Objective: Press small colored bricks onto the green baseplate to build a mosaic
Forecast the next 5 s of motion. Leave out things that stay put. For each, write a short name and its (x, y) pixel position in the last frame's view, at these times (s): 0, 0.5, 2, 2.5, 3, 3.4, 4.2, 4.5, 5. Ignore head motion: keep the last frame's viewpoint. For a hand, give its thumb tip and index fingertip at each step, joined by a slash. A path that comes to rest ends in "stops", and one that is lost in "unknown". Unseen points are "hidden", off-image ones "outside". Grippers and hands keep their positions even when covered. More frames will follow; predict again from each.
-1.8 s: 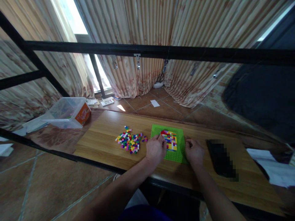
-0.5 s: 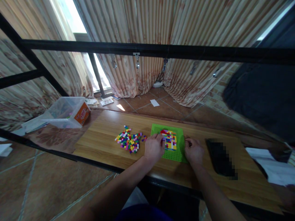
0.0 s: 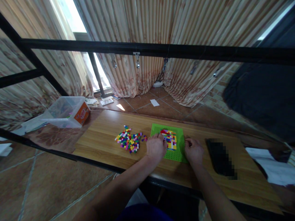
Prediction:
small magenta brick: hidden hidden hidden hidden hidden (148, 137) (163, 140) (163, 140) hidden
left hand: (164, 141)/(163, 141) (165, 141)/(165, 142) (167, 148)/(167, 138) (160, 143)/(160, 134) (141, 135)/(141, 135) (150, 137)/(152, 137) (164, 140)/(166, 139) (163, 142)/(165, 137) (162, 144)/(167, 141)

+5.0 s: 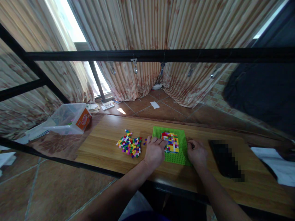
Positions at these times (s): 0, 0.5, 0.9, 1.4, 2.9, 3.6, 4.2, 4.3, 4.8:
left hand: (164, 147)/(169, 144) (164, 148)/(168, 145) (164, 148)/(168, 146) (143, 146)/(146, 144) (163, 142)/(164, 141) (162, 144)/(164, 144) (162, 145)/(167, 144) (163, 145)/(166, 144) (154, 144)/(160, 139)

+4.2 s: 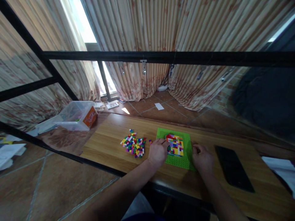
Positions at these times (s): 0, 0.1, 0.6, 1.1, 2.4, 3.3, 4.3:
small red brick: hidden hidden hidden hidden (157, 144) (167, 142) (167, 142)
left hand: (166, 147)/(171, 146) (167, 147)/(171, 146) (158, 145)/(164, 141) (150, 144)/(152, 146) (161, 143)/(165, 144) (166, 144)/(168, 143) (167, 141)/(167, 145)

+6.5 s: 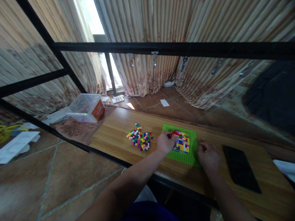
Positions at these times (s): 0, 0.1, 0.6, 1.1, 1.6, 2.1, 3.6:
left hand: (176, 136)/(174, 136) (176, 136)/(174, 136) (176, 136)/(173, 137) (181, 141)/(173, 140) (181, 142)/(181, 131) (190, 151)/(184, 133) (126, 122)/(128, 118)
right hand: (201, 146)/(199, 145) (201, 146)/(199, 145) (200, 146)/(199, 145) (200, 146)/(199, 145) (201, 145)/(198, 145) (201, 145)/(198, 144) (157, 138)/(154, 139)

